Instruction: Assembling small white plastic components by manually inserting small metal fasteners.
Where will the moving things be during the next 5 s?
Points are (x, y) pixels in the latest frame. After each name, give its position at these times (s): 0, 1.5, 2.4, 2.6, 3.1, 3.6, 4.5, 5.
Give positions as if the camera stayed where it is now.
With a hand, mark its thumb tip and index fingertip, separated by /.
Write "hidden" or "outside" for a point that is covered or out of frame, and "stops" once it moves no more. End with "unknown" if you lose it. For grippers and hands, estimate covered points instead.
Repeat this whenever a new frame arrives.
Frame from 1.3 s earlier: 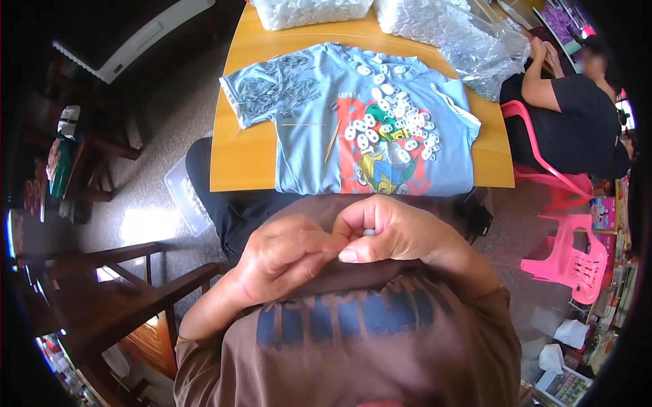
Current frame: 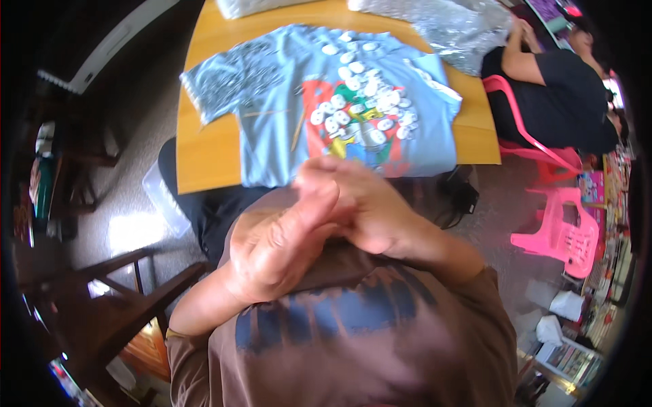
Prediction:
small white plastic cord-lock plunger: hidden (311, 199) (311, 199) (309, 199) (312, 209) (314, 209) (310, 199) (289, 188)
small metal spring: hidden (325, 198) (324, 203) (321, 203) (323, 211) (325, 211) (321, 198) (302, 185)
left hand: (312, 222)/(324, 181) (298, 206)/(301, 198) (302, 205)/(299, 194) (302, 208)/(297, 195) (305, 219)/(299, 210) (300, 218)/(300, 209) (297, 203)/(295, 199) (278, 191)/(281, 185)
right hand: (312, 172)/(307, 178) (336, 194)/(331, 194) (329, 206)/(332, 200) (328, 207)/(330, 200) (328, 215)/(331, 207) (332, 214)/(331, 205) (330, 201)/(322, 194) (353, 180)/(331, 162)

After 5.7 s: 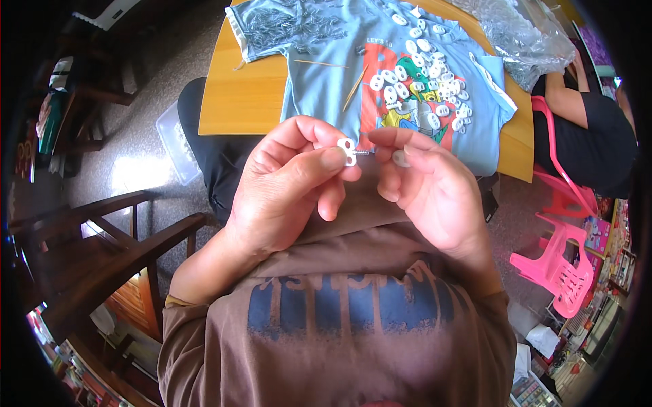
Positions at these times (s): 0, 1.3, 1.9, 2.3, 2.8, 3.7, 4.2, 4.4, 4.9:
small white plastic cord-lock plunger: (347, 152) (347, 148) (354, 159) (364, 172) (366, 172) (377, 168) (384, 178) (387, 182) (395, 188)
white oval two-hole cord-lock housing: (401, 158) (384, 192) (404, 161) (400, 160) (397, 165) (392, 164) (395, 171) (397, 175) (403, 183)
small metal spring: (362, 153) (362, 149) (369, 160) (380, 172) (381, 171) hidden hidden hidden hidden
left hand: (331, 151)/(337, 144) (332, 144)/(336, 138) (337, 154)/(349, 135) (351, 171)/(363, 152) (355, 173)/(364, 157) (366, 185)/(375, 143) unknown
right hand: (418, 141)/(382, 137) (386, 197)/(383, 175) (409, 163)/(397, 145) (413, 164)/(395, 132) (406, 179)/(392, 141) (391, 178)/(392, 130) (388, 190)/(390, 130) (388, 193)/(388, 135) (401, 196)/(387, 146)

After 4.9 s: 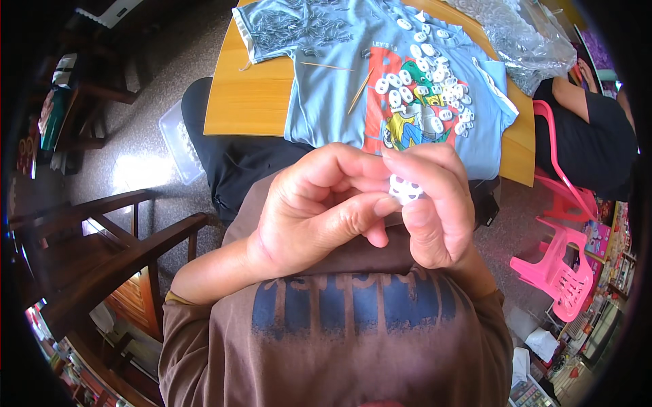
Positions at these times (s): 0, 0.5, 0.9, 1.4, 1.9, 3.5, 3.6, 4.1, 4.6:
small white plastic cord-lock plunger: (399, 193) (404, 191) (396, 183) (226, 114) hidden hidden hidden hidden hidden
white oval two-hole cord-lock housing: (407, 188) (411, 188) (402, 178) (229, 110) hidden hidden hidden hidden hidden
left hand: (378, 208)/(385, 174) (390, 209)/(392, 185) (379, 194)/(385, 165) (212, 125)/(213, 111) (165, 114)/(162, 106) (309, 42)/(329, 18) (322, 69)/(341, 42) (348, 80)/(361, 33) (354, 73)/(357, 37)
right hand: (405, 202)/(392, 152) (413, 196)/(396, 158) (402, 194)/(389, 140) (388, 132)/(383, 89) (439, 53)/(429, 40) (454, 39)/(450, 20) (422, 35)/(416, 12) (398, 59)/(389, 22) (399, 67)/(394, 30)

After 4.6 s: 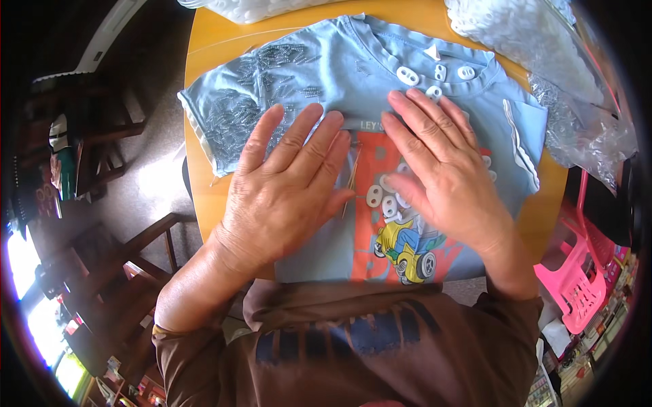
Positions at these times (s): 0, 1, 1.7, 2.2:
left hand: (340, 200)/(341, 144) (336, 174)/(325, 101) (250, 48)/(250, 39) (279, 64)/(281, 60)

